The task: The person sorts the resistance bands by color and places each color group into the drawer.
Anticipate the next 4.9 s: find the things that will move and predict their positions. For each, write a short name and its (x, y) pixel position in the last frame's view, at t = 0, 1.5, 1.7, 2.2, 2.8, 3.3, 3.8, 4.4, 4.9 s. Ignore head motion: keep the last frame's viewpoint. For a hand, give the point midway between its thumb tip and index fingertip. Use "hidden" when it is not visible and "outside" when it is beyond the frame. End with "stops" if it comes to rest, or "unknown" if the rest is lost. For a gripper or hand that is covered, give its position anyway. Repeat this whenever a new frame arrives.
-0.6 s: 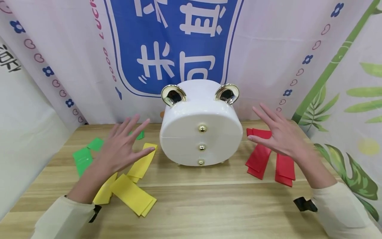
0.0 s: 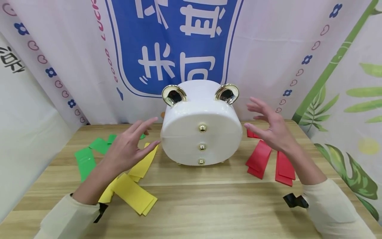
white top drawer with gold knob: (202, 126) (202, 126) (202, 126) (202, 126) (202, 126) (202, 126) (202, 129) (203, 136) (204, 142)
left hand: (153, 132) (176, 132) (186, 134) (195, 131) (200, 130) (200, 130) (202, 135) (202, 146) (204, 155)
right hand: (242, 112) (219, 105) (217, 106) stops

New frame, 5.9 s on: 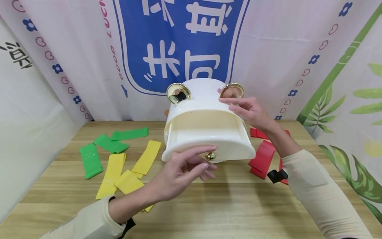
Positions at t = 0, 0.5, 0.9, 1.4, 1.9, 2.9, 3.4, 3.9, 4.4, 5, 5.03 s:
yellow resistance band: (146, 159) (146, 159) (146, 159) (146, 159) (146, 159) (150, 155) (153, 145) (151, 139) (155, 131) (157, 119) (158, 118)
left hand: (206, 157) (189, 154) (145, 124) (145, 128) (148, 137) (147, 138) (145, 129) (141, 127) (140, 120) (134, 105) (133, 104)

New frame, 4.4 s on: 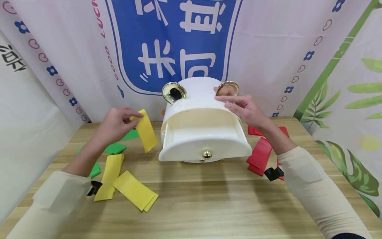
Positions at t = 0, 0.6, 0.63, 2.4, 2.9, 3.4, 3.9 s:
yellow resistance band: (146, 131) (143, 120) (142, 119) (227, 103) (221, 121) (208, 128) (204, 132)
left hand: (136, 120) (129, 105) (128, 104) (220, 90) (216, 112) (195, 125) (184, 131)

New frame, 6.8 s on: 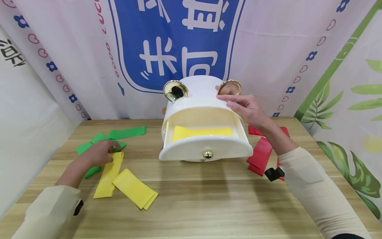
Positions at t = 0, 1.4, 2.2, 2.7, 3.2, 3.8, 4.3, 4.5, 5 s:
yellow resistance band: (109, 175) (115, 151) (128, 137) (137, 129) (143, 123) (143, 115) (154, 106) (164, 105) (197, 102)
left hand: (111, 154) (111, 139) (117, 123) (123, 118) (126, 109) (122, 96) (134, 87) (141, 84) (179, 85)

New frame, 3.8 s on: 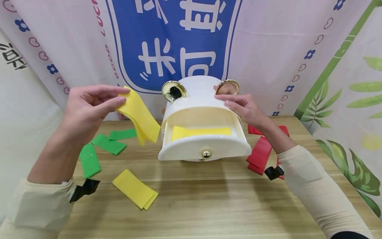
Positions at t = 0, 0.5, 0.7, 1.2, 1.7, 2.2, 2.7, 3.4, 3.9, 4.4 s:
yellow resistance band: (141, 116) (152, 106) (162, 105) (195, 102) (226, 106) (214, 124) (204, 128) (205, 132) stops
left hand: (121, 97) (131, 88) (138, 85) (176, 86) (213, 91) (208, 115) (190, 123) (182, 127) (157, 126) (139, 138)

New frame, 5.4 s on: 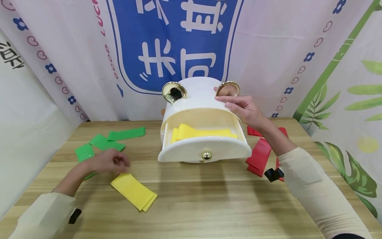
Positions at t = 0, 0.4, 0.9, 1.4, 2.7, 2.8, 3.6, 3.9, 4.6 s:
yellow resistance band: (134, 191) (133, 190) (135, 176) (132, 160) (144, 133) (146, 131) (145, 112) (154, 106) (193, 103)
left hand: (125, 168) (122, 174) (121, 160) (123, 142) (132, 122) (133, 120) (128, 94) (136, 87) (181, 85)

